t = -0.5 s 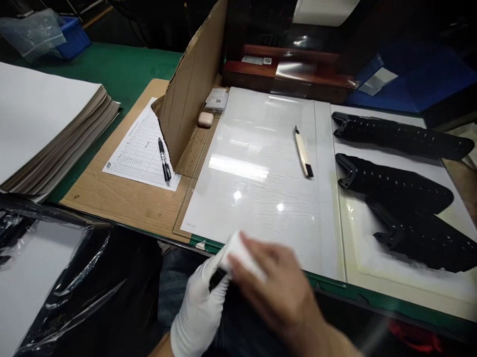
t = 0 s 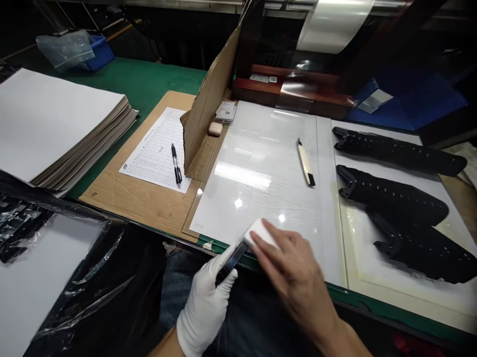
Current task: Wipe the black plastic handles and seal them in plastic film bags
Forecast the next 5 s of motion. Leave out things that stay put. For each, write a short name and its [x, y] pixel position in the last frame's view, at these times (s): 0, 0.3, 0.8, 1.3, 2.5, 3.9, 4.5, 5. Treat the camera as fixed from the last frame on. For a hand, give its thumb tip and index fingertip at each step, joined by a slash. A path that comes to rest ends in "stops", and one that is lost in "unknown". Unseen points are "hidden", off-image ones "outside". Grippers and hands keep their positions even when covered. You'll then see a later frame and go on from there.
black curved plastic handle: [230, 263] [232, 259] [223, 261] [232, 253] hidden [225, 275] [236, 274] [225, 263]
white sponge block: [261, 238] [267, 227] [243, 241] [258, 237] [265, 252] [247, 247] [254, 251] [256, 239]
left hand: [237, 269]/[238, 243] [238, 265]/[238, 247] [210, 235]/[228, 228] [226, 239]/[235, 230] unknown
right hand: [256, 261]/[244, 243] [262, 247]/[252, 230] [255, 263]/[235, 250] [264, 263]/[250, 236] [266, 272]/[257, 244] [272, 265]/[261, 239] [258, 296]/[246, 273] [245, 272]/[230, 251]

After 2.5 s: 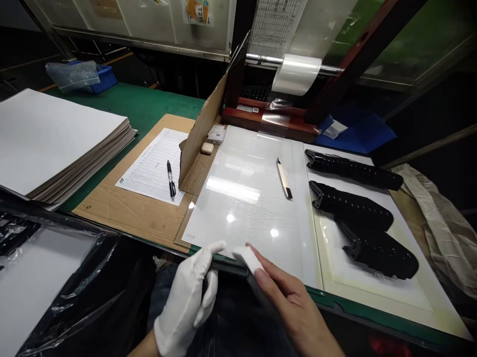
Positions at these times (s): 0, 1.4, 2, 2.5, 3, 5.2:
black curved plastic handle: hidden [207, 283] [218, 280] [213, 272] [210, 274] hidden
white sponge block: [250, 262] [241, 258] [245, 261] [241, 247] [232, 240] [215, 177]
right hand: [247, 273]/[241, 250] [253, 269]/[243, 245] [240, 294]/[230, 272] [230, 276]/[216, 256] [226, 267]/[213, 245] [322, 281]/[327, 264]

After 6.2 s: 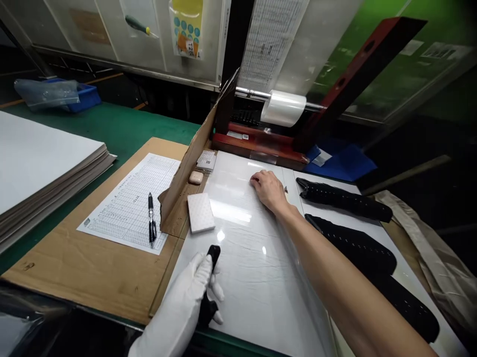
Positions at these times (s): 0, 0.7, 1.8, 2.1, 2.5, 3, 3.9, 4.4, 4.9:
black curved plastic handle: [209, 283] [263, 270] [258, 263] stops
black curved plastic handle: hidden hidden hidden hidden [395, 346] outside hidden hidden hidden
white sponge block: [200, 212] [200, 212] [200, 212] [200, 212] [200, 212] [200, 212] outside outside outside
clear plastic film bag: [262, 168] [271, 278] [259, 255] stops
roll of clear plastic film: [283, 108] [335, 109] [285, 108] stops
left hand: [211, 250]/[218, 274] [266, 263]/[259, 248] [242, 251]/[234, 238] [385, 344]/[349, 303] [412, 348]/outside outside outside/[280, 348] unknown
right hand: [249, 181]/[251, 178] outside [328, 293]/[314, 276] outside outside outside/[254, 328] outside outside outside

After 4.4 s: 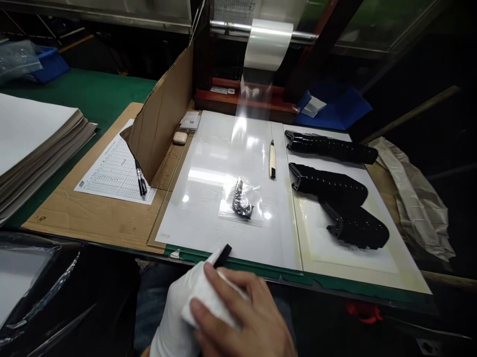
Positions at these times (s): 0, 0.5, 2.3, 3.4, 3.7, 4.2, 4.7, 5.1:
black curved plastic handle: hidden hidden [212, 273] [209, 264] [208, 261] [214, 287] [217, 284] [232, 276]
white sponge block: [209, 297] [217, 271] [227, 253] [238, 284] [239, 258] [234, 263] [241, 257] [272, 271]
right hand: [210, 309]/[205, 287] [215, 292]/[201, 277] [240, 272]/[224, 247] [253, 287]/[235, 262] [243, 272]/[246, 239] [251, 274]/[231, 255] [248, 272]/[231, 250] [283, 275]/[257, 245]

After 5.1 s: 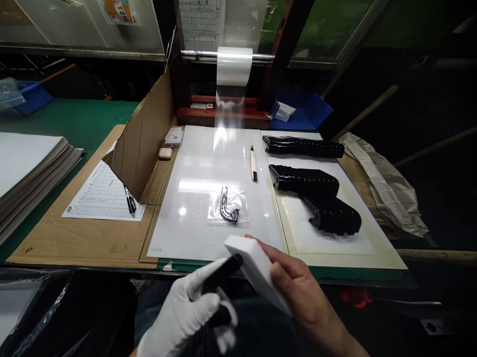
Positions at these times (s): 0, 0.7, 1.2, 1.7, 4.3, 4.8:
black curved plastic handle: [219, 278] [216, 262] [188, 292] [179, 287] [269, 194] [230, 185]
white sponge block: [255, 268] [200, 289] [211, 262] [213, 220] [180, 182] [180, 182]
left hand: [218, 286]/[231, 274] [217, 282]/[216, 264] [203, 278]/[206, 260] [184, 281]/[180, 252] [251, 243]/[247, 225] unknown
right hand: [257, 267]/[237, 245] [210, 295]/[190, 281] [204, 278]/[187, 257] [193, 235]/[191, 215] [274, 192]/[268, 185] [225, 167]/[227, 162]

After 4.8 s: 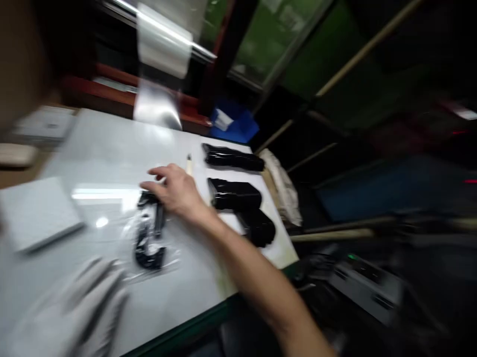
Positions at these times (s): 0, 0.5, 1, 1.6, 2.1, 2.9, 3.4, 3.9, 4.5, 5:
black curved plastic handle: [142, 253] [142, 253] [142, 253] [142, 253] [142, 253] [142, 253] [142, 253] [142, 253] [142, 253] outside
black curved plastic handle: [157, 207] [146, 246] [146, 246] [146, 246] [146, 246] [146, 246] [146, 246] [146, 246] [146, 246] outside
cream utility knife: [189, 169] [189, 169] [190, 173] [193, 191] [170, 168] [177, 179] [182, 186] stops
clear plastic film bag: [151, 238] [157, 238] [137, 285] [139, 271] [139, 271] [139, 271] [139, 265] [144, 266] [151, 263] outside
right hand: [146, 186]/[153, 176] [173, 272]/[171, 276] [181, 188]/[178, 182] [186, 180]/[187, 180] [162, 169]/[156, 170] [168, 179]/[171, 179] [166, 208]/[168, 199] [173, 319]/[157, 332] [162, 255]/[143, 226] outside

